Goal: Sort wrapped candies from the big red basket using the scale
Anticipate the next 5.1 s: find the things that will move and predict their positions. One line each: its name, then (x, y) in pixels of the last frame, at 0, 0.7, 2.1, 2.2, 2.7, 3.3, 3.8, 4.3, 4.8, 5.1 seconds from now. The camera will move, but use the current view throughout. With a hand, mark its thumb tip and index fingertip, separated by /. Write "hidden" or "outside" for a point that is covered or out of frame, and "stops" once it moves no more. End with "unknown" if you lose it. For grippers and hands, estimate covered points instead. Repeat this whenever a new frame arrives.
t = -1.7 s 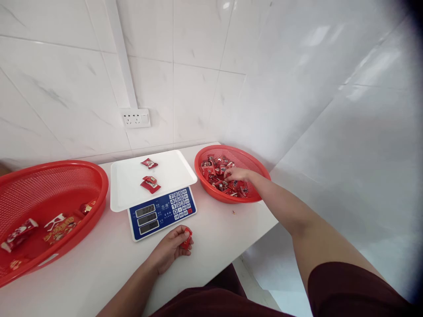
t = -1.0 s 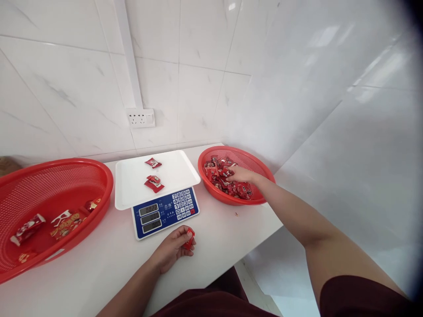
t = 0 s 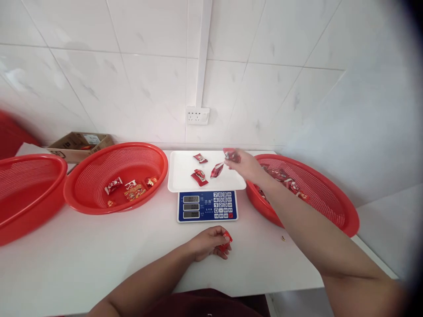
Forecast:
small orange-red candy: (226, 241) (225, 235) hidden hidden hidden hidden (194, 169) stops
dark red candy packet with white label: (199, 180) (199, 180) (199, 180) (199, 180) (201, 182) (210, 176) (206, 177) stops
red and black candy packet: (231, 155) (249, 238) (253, 241) (254, 241) (253, 240) (251, 238) (235, 250) (231, 249) (230, 250) (228, 254)
right hand: (225, 162)/(225, 155) (245, 239)/(242, 237) (253, 239)/(244, 237) (253, 239)/(244, 237) (252, 239)/(244, 239) (251, 238)/(243, 237) (237, 264)/(233, 262) (233, 245)/(234, 254) (233, 245)/(238, 252) (231, 250)/(236, 257)

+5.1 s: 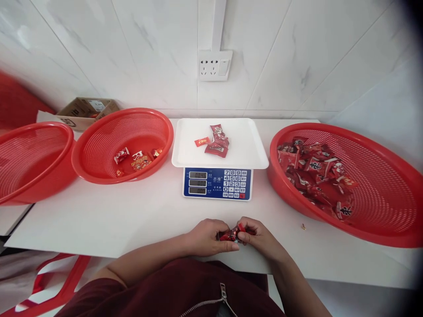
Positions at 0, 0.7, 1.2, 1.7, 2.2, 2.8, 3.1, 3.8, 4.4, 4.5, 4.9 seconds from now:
red and black candy packet: (232, 234) (234, 235) (234, 239) (234, 243) (234, 242) (235, 238) (234, 225) (231, 222) (230, 220) (230, 220) (224, 222)
left hand: (239, 248)/(223, 244) (240, 246)/(229, 248) (223, 177)/(223, 172) (231, 133)/(228, 129) (228, 135)/(225, 135) (227, 137)/(228, 134) (244, 229)/(244, 213) (234, 218)/(232, 218) (231, 216)/(231, 214) (231, 218)/(233, 214) (231, 220)/(228, 216)
right hand: (236, 232)/(241, 237) (235, 233)/(240, 246) (238, 233)/(240, 242) (240, 237)/(240, 244) (239, 237)/(240, 245) (241, 233)/(240, 240) (238, 229)/(237, 239) (305, 225)/(301, 218) (303, 220)/(295, 214) (296, 221)/(288, 214) (330, 186)/(321, 182)

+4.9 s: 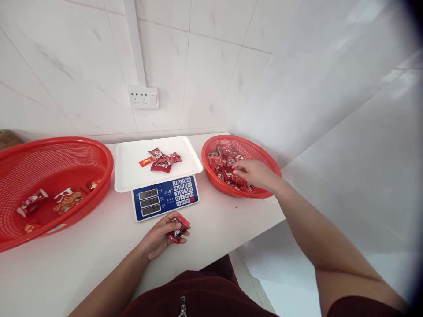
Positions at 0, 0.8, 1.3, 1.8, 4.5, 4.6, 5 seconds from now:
left hand: (183, 224)/(182, 222) (183, 224)/(182, 223) (182, 223)/(182, 222) (182, 222)/(182, 222) (185, 229)/(185, 226) (185, 229)/(185, 226) (187, 232)/(189, 226)
right hand: (236, 174)/(233, 173) (235, 179)/(228, 173) (229, 179)/(227, 173) (236, 169)/(238, 171) unknown

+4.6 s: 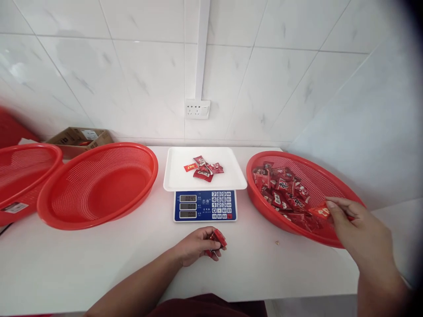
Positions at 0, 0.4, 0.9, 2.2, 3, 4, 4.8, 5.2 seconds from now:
red and black candy packet: (216, 241) (220, 242) (219, 241) (218, 238) (222, 237) (224, 246) (217, 246) (217, 246)
small red candy with yellow print: (321, 211) (327, 217) (314, 206) (232, 165) (227, 251) (225, 261) stops
left hand: (222, 246)/(222, 243) (225, 251)/(226, 244) (224, 249)/(223, 245) (222, 252)/(223, 242) (224, 235)/(218, 243) (230, 246)/(228, 261) (206, 200)/(207, 190) (211, 185)/(210, 177)
right hand: (329, 204)/(325, 200) (333, 209)/(329, 204) (314, 200)/(311, 199) (223, 167)/(221, 164) (226, 231)/(223, 244) (226, 241)/(219, 257) (220, 241)/(215, 253) (220, 243)/(215, 255)

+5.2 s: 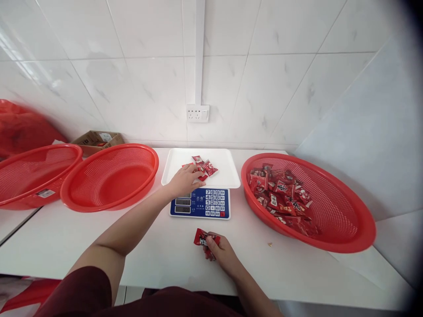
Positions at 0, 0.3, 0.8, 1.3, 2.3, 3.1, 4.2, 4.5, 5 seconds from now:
small orange-red candy: (186, 166) (186, 166) (186, 166) (186, 166) (184, 169) hidden (99, 195) stops
dark red candy packet with white label: (200, 176) (198, 178) (201, 177) (195, 176) (193, 175) (148, 164) (107, 186) stops
left hand: (204, 183)/(204, 176) (201, 184)/(203, 174) (208, 177)/(210, 164) (181, 165)/(183, 158) (183, 171)/(190, 169) (154, 164)/(157, 161) (200, 171)/(202, 170) (199, 171)/(202, 169) (185, 169)/(190, 168)
right hand: (206, 235)/(203, 248) (204, 236)/(202, 249) (204, 235)/(202, 247) (203, 236)/(201, 248) (202, 237)/(201, 249) stops

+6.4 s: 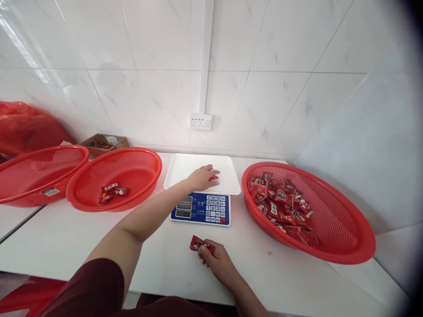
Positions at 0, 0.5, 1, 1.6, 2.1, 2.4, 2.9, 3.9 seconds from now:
red candy packet with white print: (213, 178) (166, 188) (115, 199) stops
red and black candy packet: (199, 246) (198, 247) (217, 233) (203, 181) stops
small red candy with yellow print: hidden hidden (210, 225) (195, 212) (202, 221) (204, 224) stops
left hand: (217, 181)/(218, 173) (162, 168)/(163, 162) (215, 226)/(211, 232) (195, 206)/(198, 207) (205, 220)/(208, 213) (208, 223)/(204, 226) (211, 227)/(208, 230) (209, 226)/(208, 230)
right hand: (200, 243)/(200, 256) (198, 244)/(199, 257) (215, 228)/(209, 238) (212, 176)/(219, 167) (201, 214)/(202, 196) (269, 203)/(267, 195) (283, 227)/(278, 210) (294, 194)/(296, 199)

